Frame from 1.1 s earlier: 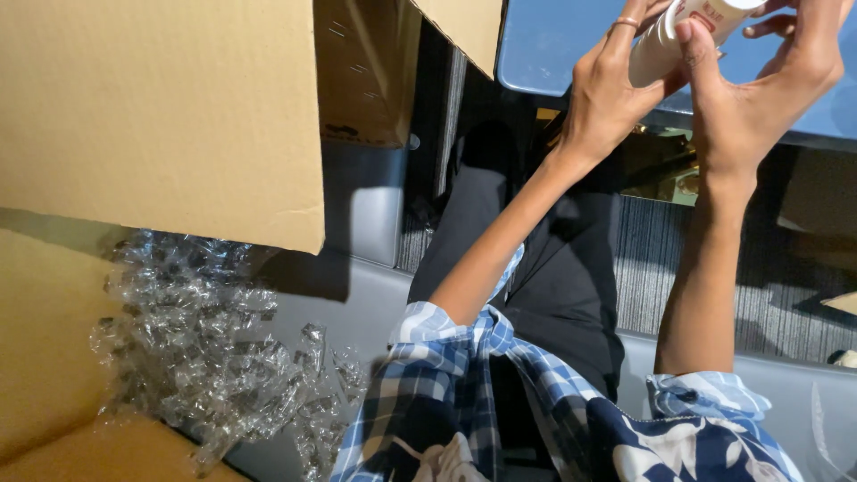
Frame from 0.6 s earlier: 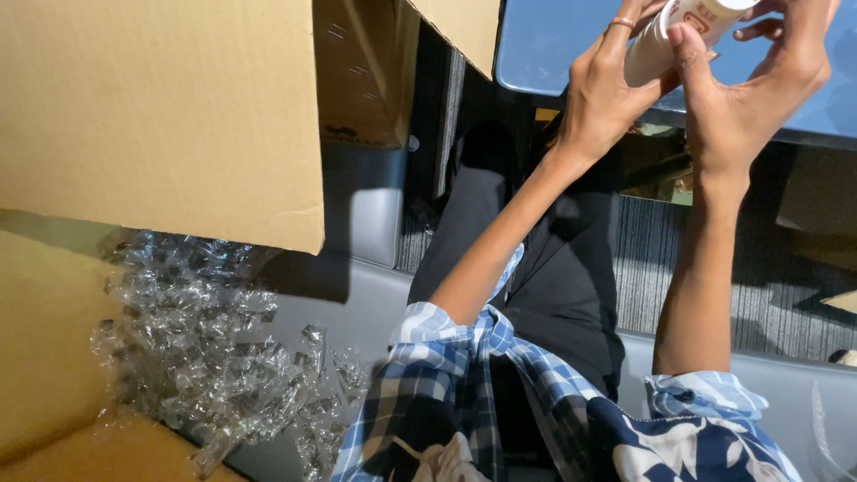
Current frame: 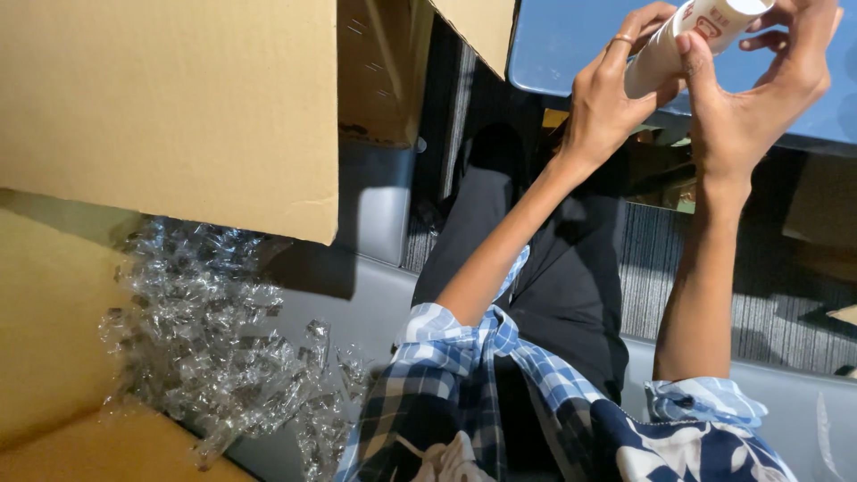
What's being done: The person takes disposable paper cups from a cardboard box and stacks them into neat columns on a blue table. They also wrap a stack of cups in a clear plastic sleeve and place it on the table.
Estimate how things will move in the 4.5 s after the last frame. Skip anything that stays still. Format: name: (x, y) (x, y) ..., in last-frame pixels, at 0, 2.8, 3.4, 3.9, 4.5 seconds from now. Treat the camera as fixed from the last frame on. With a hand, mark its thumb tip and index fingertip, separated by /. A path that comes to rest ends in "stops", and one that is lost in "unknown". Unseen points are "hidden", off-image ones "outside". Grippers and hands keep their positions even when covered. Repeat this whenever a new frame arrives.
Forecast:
tall stack of paper cups: (680, 44) hidden hidden hidden (687, 100)
left hand: (686, 81)/(663, 17) (346, 238)/(352, 236) (449, 273)/(452, 256) (337, 343)/(241, 174) (523, 313)/(515, 230)
right hand: (690, 63)/outside (498, 239)/(493, 238) (475, 256)/(476, 249) unknown

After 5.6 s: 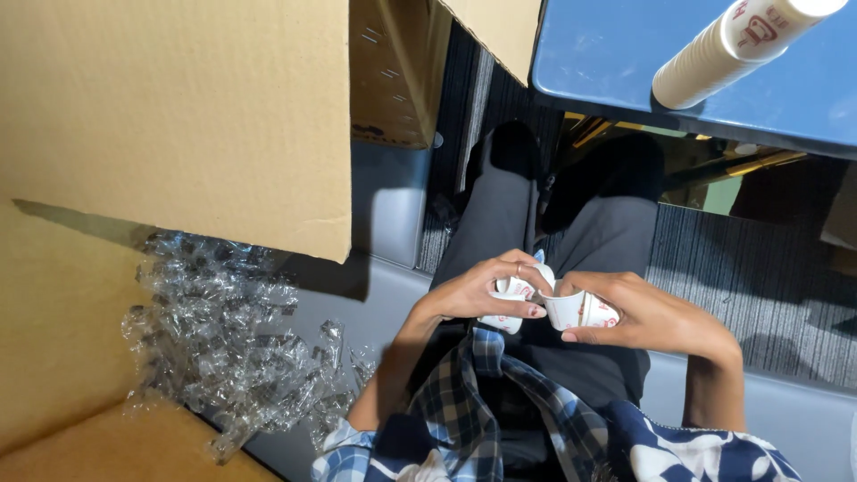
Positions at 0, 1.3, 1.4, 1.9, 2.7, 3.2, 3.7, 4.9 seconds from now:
handful of white paper cups: (516, 297) (538, 297) (538, 297) (530, 290) (560, 245) (539, 258) (543, 262) (553, 258)
nested white paper cups with red print: (581, 311) (599, 258) (597, 259) (598, 262) (827, 124) outside (824, 5) hidden
left hand: (534, 319)/(546, 297) (541, 305)/(564, 281) (539, 303)/(562, 279) (533, 294)/(556, 274) (546, 254)/(584, 227) (527, 256)/(564, 231) (532, 259)/(569, 238) (545, 235)/(575, 213)
right hand: (562, 337)/(555, 299) (574, 275)/(589, 239) (571, 274)/(587, 238) (574, 270)/(591, 245) (786, 160)/(841, 125) outside/(841, 39) (796, 77)/(842, 24) (851, 59)/outside

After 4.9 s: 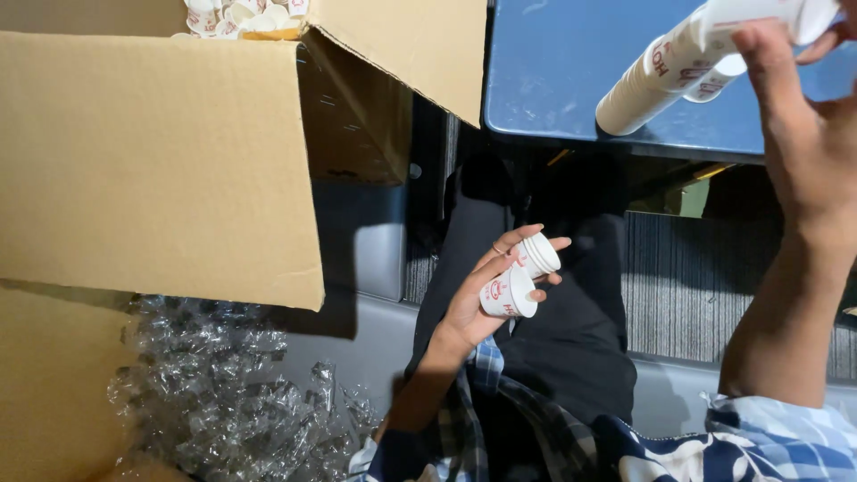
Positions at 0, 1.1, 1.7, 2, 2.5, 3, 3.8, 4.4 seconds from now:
tall stack of paper cups: (663, 75) (770, 87) outside outside (641, 66) (616, 55) stops
handful of white paper cups: (521, 273) (514, 278) (516, 280) (518, 280) (517, 277) (506, 249) (485, 256) (490, 256)
left hand: (511, 252)/(537, 228) (507, 251)/(532, 233) (509, 254)/(535, 239) (510, 253)/(537, 236) (510, 243)/(548, 235) (483, 222)/(515, 215) (466, 236)/(492, 225) (476, 236)/(500, 230)
right hand: (755, 66)/(765, 28) (721, 111)/(844, 67) outside (839, 115)/outside (595, 97)/(683, 74) (506, 311)/(500, 265) (633, 46)/outside (648, 114)/(774, 52)

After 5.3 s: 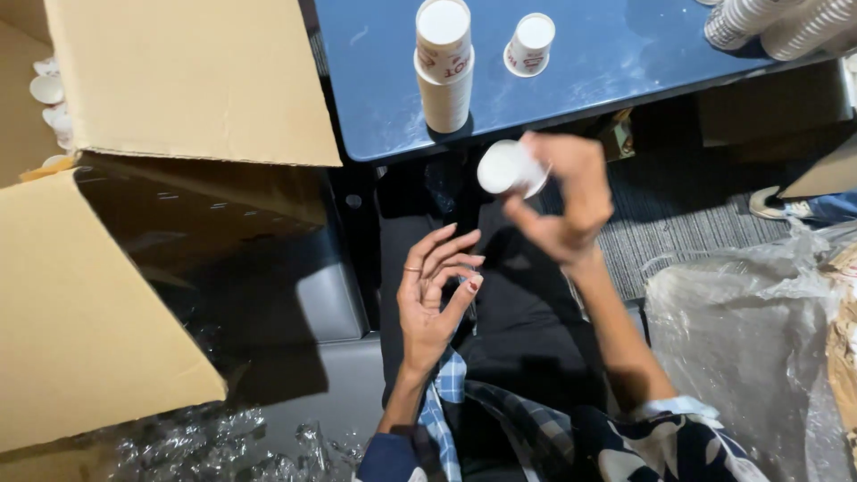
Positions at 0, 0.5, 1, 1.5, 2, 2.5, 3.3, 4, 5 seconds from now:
handful of white paper cups: (512, 169) (551, 19) hidden hidden hidden hidden (523, 26) stops
clear plastic sleeve: hidden hidden (281, 445) (299, 417) (329, 344) (372, 306) (403, 282) (486, 333) (422, 351)
left hand: (477, 282)/(449, 232) (406, 310)/(405, 299) (274, 427)/(228, 429) (269, 399)/(263, 396) (283, 353)/(258, 354) (385, 321)/(367, 309) (384, 288)/(383, 281) (433, 305)/(425, 277) (428, 314)/(428, 303)
right hand: (506, 185)/(537, 148) (550, 45)/outside (481, 142)/(478, 133) (318, 386)/(294, 356) (369, 341)/(364, 333) (401, 298)/(419, 302) (413, 306)/(409, 282) (458, 284)/(460, 295) (456, 300)/(452, 264)

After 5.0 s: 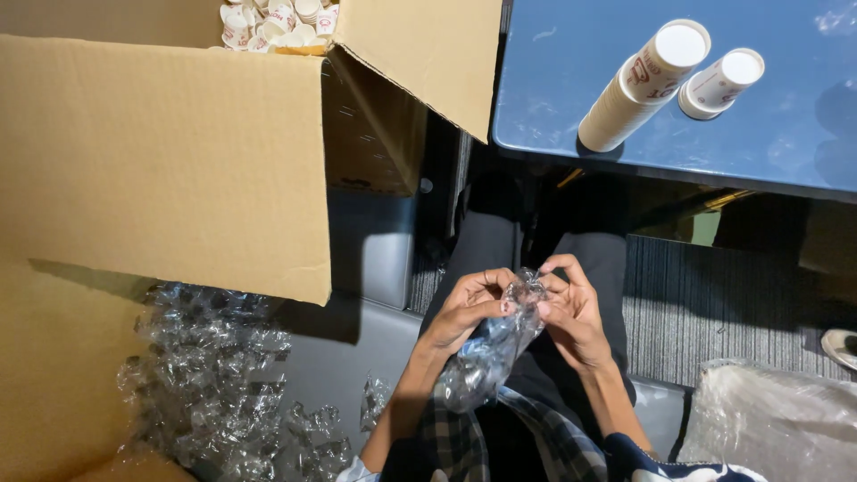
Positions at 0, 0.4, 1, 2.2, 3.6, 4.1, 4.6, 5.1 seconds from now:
clear plastic sleeve: (493, 341) (494, 343) (595, 295) outside outside (674, 24) (634, 54) (585, 75)
left hand: (512, 309)/(514, 299) (499, 306)/(484, 304) (569, 228)/(578, 219) (617, 15)/outside (600, 78)/(606, 42) (603, 99)/(596, 56) (572, 127)/(570, 88) (563, 139)/(552, 103)
right hand: (542, 306)/(547, 271) (533, 301)/(539, 267) (619, 223)/(623, 217) (686, 32)/(678, 9) (679, 74)/(664, 49) (647, 95)/(652, 60) (617, 124)/(623, 91) (595, 134)/(599, 103)

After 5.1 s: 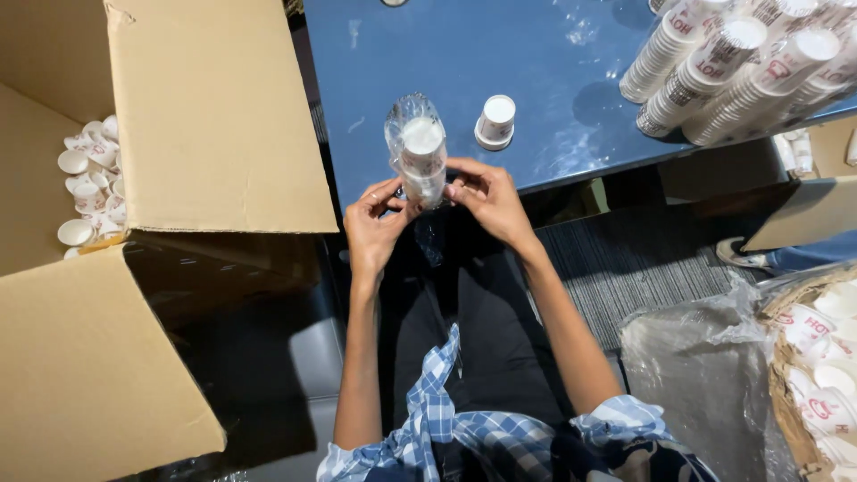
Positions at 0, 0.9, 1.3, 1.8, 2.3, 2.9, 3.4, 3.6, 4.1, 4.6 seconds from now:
tall stack of paper cups: (423, 163) (430, 170) (437, 171) (428, 167) (439, 167) stops
clear plastic sleeve: (416, 145) (445, 147) (452, 147) (432, 163) (443, 166) (449, 170) (449, 167) (453, 166) (449, 166) (446, 170)
left hand: (421, 203)/(401, 174) (466, 191)/(414, 148) (465, 195)/(420, 159) (455, 216)/(419, 171) (448, 208)/(410, 170) (439, 230)/(393, 169) (476, 176)/(431, 140) (477, 181)/(441, 149) stops
right hand: (447, 189)/(440, 162) (454, 205)/(453, 187) (462, 202)/(462, 185) (403, 190)/(435, 114) (400, 187)/(429, 149) (410, 197)/(433, 157) (441, 210)/(456, 179) stops

